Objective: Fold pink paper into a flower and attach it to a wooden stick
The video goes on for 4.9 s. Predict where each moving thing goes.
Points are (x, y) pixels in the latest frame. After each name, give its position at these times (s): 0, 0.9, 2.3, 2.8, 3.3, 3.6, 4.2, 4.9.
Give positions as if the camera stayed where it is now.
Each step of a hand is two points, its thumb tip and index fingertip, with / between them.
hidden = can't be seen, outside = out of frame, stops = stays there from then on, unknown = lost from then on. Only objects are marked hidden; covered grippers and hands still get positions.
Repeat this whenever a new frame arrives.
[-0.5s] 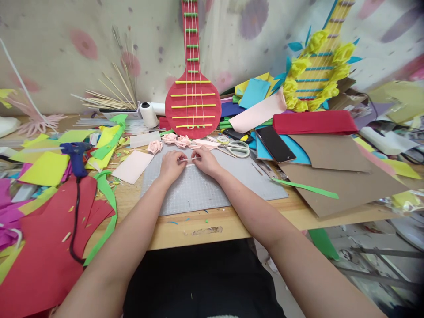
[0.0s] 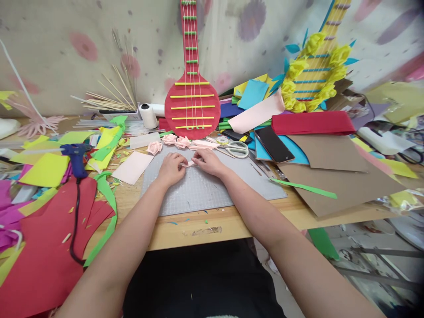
folded pink paper strip: (189, 163) (189, 157) (186, 159) (186, 159) (186, 158) stops
left hand: (182, 167)/(187, 166) (177, 149)/(175, 150) (177, 151)/(184, 154) (177, 152)/(185, 154) (179, 150)/(186, 153) (185, 153)/(187, 154) (181, 153)/(184, 153) (187, 154)/(187, 155)
right hand: (194, 161)/(194, 160) (191, 161)/(192, 157) (188, 161)/(193, 157) (187, 162)/(193, 157) (187, 161)/(194, 156) (186, 161)/(192, 157) (185, 160)/(187, 165) (185, 159)/(186, 164)

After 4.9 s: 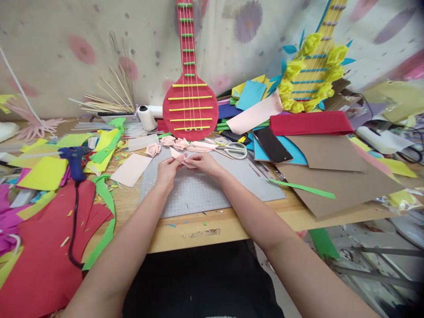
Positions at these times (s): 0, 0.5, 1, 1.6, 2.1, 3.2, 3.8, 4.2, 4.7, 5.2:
folded pink paper strip: (182, 158) (178, 158) (178, 156) (179, 160) (181, 161) (184, 161) (183, 159) (185, 161) (199, 146) (203, 145)
left hand: (185, 155)/(185, 156) (180, 155)/(182, 156) (188, 157)/(188, 156) (174, 150)/(175, 153) (168, 149)/(172, 154) (162, 147)/(164, 154) (175, 156)/(162, 153) (184, 159)/(173, 156) (171, 153)/(160, 151) (159, 158)/(153, 150)
right hand: (184, 160)/(184, 166) (186, 165)/(186, 168) (180, 162)/(183, 168) (184, 165)/(185, 169) (186, 168)/(188, 171) (190, 167)/(191, 170) (195, 166)/(197, 167) (185, 162)/(188, 165) (208, 150)/(209, 151) (215, 145)/(216, 143)

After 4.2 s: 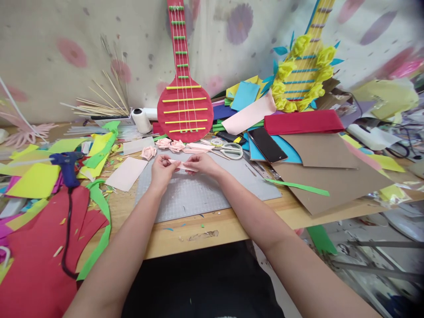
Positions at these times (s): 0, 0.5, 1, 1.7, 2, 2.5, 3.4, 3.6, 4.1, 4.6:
folded pink paper strip: (182, 164) (195, 148) (199, 147) (201, 147) (198, 149) (201, 150) (190, 163) (191, 168) (190, 162) (186, 166)
left hand: (181, 162)/(169, 159) (167, 157)/(156, 154) (155, 161)/(149, 154) (200, 167)/(202, 161) (197, 166)/(200, 163) (191, 160)/(194, 157) (193, 168)/(189, 163) (195, 168)/(196, 172) (195, 170)/(198, 170) (192, 157)/(196, 164)
right hand: (182, 165)/(185, 168) (204, 152)/(205, 153) (212, 147)/(212, 144) (214, 144)/(216, 143) (207, 149)/(211, 146) (214, 148)/(212, 145) (196, 157)/(197, 151) (195, 158)/(196, 151) (196, 154)/(196, 147) (191, 154)/(194, 150)

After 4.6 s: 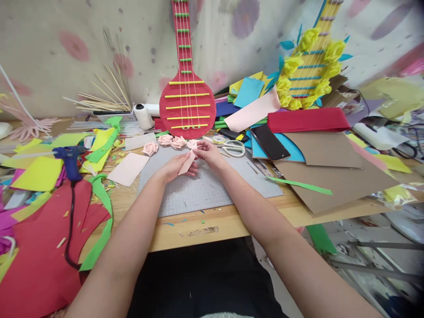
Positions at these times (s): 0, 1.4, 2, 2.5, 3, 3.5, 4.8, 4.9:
folded pink paper strip: (187, 163) (191, 158) (187, 163) (192, 160) (188, 164) (162, 162) (157, 163) (157, 163)
folded pink paper strip: hidden hidden hidden hidden hidden (198, 146) (183, 158) (181, 157)
left hand: (193, 153)/(197, 161) (197, 160)/(200, 168) (194, 163)/(201, 169) (195, 161)/(196, 166) (190, 163)/(187, 165) (165, 163)/(161, 158) (185, 157)/(185, 157) (180, 155)/(181, 155)
right hand: (193, 150)/(196, 146) (186, 155)/(191, 159) (193, 147)/(195, 150) (193, 150)/(196, 152) (191, 152)/(195, 154) (208, 146)/(208, 142) (208, 146)/(209, 143) (206, 150)/(206, 145)

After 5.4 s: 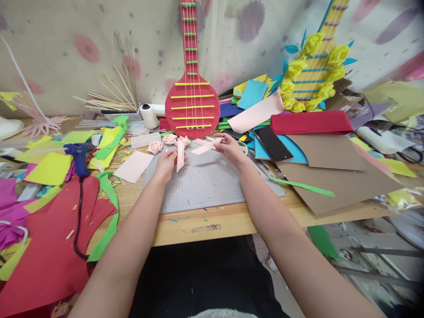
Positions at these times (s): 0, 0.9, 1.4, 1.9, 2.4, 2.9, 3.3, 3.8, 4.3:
folded pink paper strip: (180, 155) (191, 164) (192, 163) (194, 160) (193, 156) (194, 153) (194, 153) stops
folded pink paper strip: (203, 148) (196, 157) (196, 157) (196, 155) (195, 153) (196, 151) (196, 150) stops
left hand: (178, 152)/(183, 152) (194, 159)/(198, 159) (196, 159)/(200, 157) (195, 159)/(200, 161) (198, 161)/(199, 162) (199, 162)/(199, 165) (198, 162)/(197, 166) (199, 159)/(199, 164) (200, 161)/(202, 167)
right hand: (214, 146)/(213, 137) (198, 156)/(201, 149) (198, 155)/(201, 149) (195, 152)/(198, 156) (195, 154)/(199, 149) (193, 153)/(197, 158) stops

